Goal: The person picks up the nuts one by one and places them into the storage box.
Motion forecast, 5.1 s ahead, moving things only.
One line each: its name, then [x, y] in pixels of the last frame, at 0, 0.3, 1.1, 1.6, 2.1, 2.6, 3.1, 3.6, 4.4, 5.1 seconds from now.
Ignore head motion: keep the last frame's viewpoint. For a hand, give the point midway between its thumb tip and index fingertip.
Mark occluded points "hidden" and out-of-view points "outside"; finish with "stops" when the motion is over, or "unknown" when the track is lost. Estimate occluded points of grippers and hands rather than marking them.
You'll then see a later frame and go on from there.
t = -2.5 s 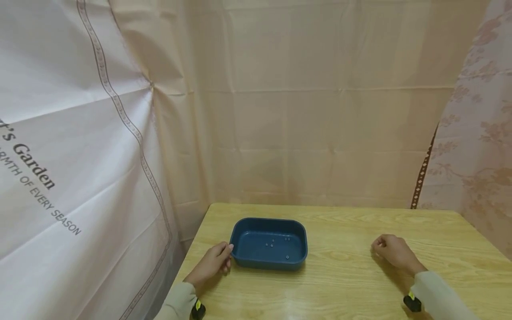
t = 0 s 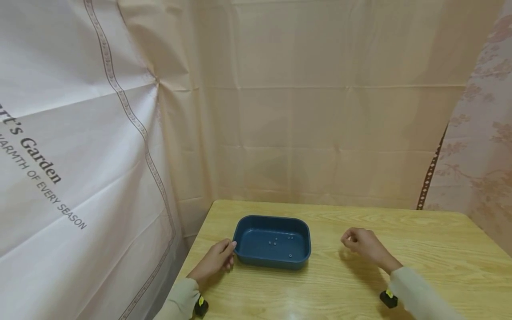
small metal nut: [342, 240] [338, 240] [326, 239] [318, 240] [312, 241] [304, 244] [301, 246] [300, 247] [295, 258] [295, 258]
right hand: [342, 241] [338, 241] [326, 239] [319, 240] [313, 241] [305, 244] [302, 246] [301, 248] [300, 248] [319, 244]

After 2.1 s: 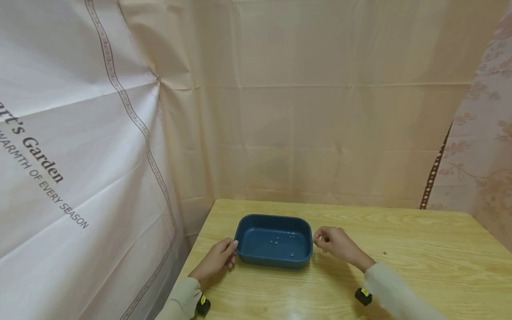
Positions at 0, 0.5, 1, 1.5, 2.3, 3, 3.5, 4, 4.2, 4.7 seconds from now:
small metal nut: [314, 241] [306, 243] [302, 245] [301, 246] [296, 257] stops
right hand: [314, 240] [307, 244] [304, 245] [302, 247] [302, 247] [321, 244] [341, 246] [361, 250] [368, 251] [382, 256]

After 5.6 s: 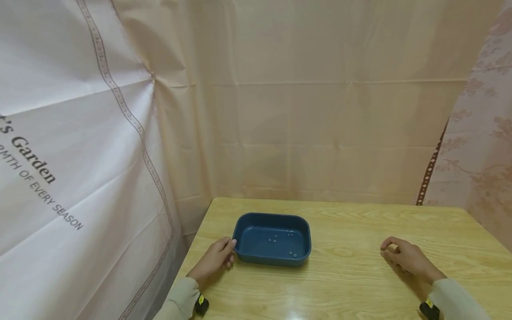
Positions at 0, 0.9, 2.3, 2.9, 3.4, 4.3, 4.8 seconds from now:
small metal nut: hidden [381, 254] [377, 247] [370, 244] [362, 242] [351, 239] [344, 237]
right hand: [381, 252] [384, 256] [377, 247] [371, 244] [362, 241] [352, 238] [345, 236]

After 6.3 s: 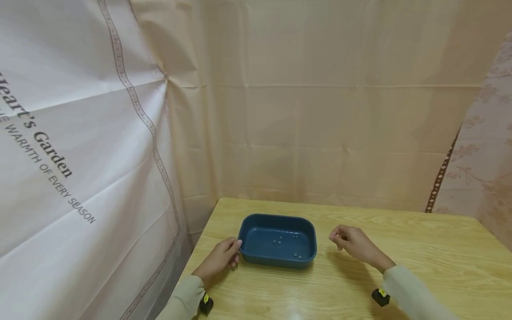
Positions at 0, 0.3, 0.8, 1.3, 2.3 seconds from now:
small metal nut: [330, 237] [322, 239] [317, 238] [307, 242] [300, 252]
right hand: [330, 238] [324, 239] [319, 239] [309, 243] [301, 250]

